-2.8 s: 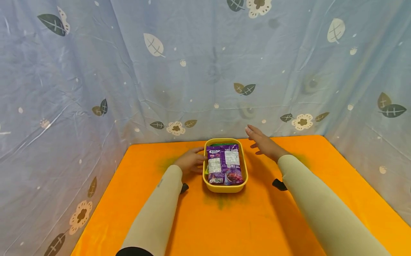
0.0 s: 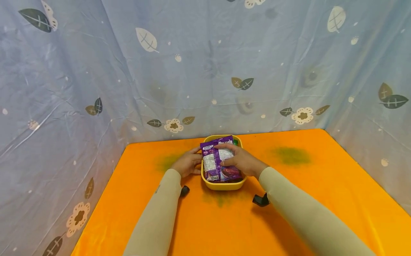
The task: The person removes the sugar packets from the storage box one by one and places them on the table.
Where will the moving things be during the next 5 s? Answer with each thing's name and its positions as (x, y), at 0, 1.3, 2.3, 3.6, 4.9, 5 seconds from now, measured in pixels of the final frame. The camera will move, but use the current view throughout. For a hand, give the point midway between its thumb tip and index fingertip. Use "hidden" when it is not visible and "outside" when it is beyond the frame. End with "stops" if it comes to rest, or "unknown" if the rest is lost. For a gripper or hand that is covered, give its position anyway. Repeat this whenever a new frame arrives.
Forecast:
purple candy packet: (220, 159) (242, 144) (260, 141) (261, 150) stops
right hand: (219, 156) (244, 139) (261, 136) (263, 146) (273, 146) (274, 146)

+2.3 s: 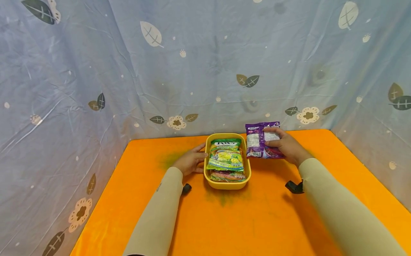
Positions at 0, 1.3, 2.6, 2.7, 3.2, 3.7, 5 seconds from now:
purple candy packet: (265, 141) (265, 149) stops
right hand: (266, 135) (268, 145) (278, 145) (279, 146) (281, 145) (282, 141) (256, 138)

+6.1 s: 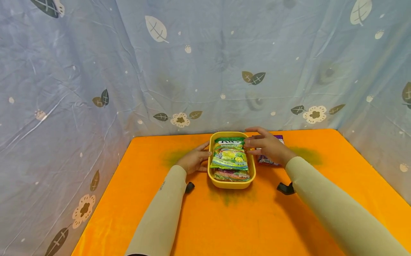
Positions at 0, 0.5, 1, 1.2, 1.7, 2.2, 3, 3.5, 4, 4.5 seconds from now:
right hand: (248, 135) (238, 139) (235, 138) (236, 137) (237, 138) (230, 143) (228, 147) (227, 147) (228, 145) (231, 141)

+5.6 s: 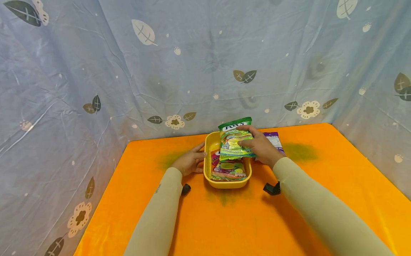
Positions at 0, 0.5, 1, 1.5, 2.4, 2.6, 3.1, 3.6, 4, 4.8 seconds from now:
green Fox's candy packet: (237, 139) (249, 135) (258, 134) (265, 135) (276, 138) (279, 139) (287, 140) (295, 142) (297, 143) (300, 146)
right hand: (240, 133) (252, 129) (261, 129) (269, 129) (280, 132) (283, 132) (291, 134) (299, 136) (301, 138) (307, 138)

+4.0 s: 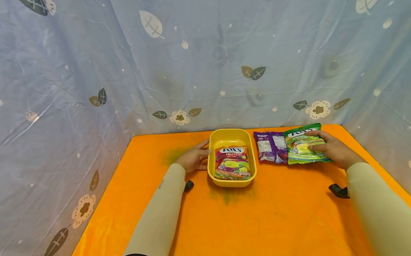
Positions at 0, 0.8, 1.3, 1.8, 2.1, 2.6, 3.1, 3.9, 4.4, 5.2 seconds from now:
right hand: (310, 139) (316, 139) (321, 139) (326, 134) (317, 133) (295, 131) (283, 132) (261, 133) (253, 129) (242, 134)

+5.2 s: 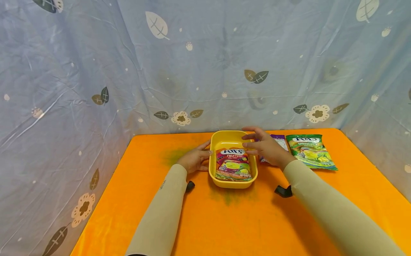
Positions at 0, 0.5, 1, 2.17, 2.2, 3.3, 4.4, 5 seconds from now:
red and orange Fox's candy packet: (232, 164) (232, 164) (231, 162) (230, 162) (230, 162) (230, 161) (230, 150) (234, 150)
right hand: (244, 136) (234, 144) (232, 146) (227, 153) (227, 154) (227, 153) (231, 140) (235, 140)

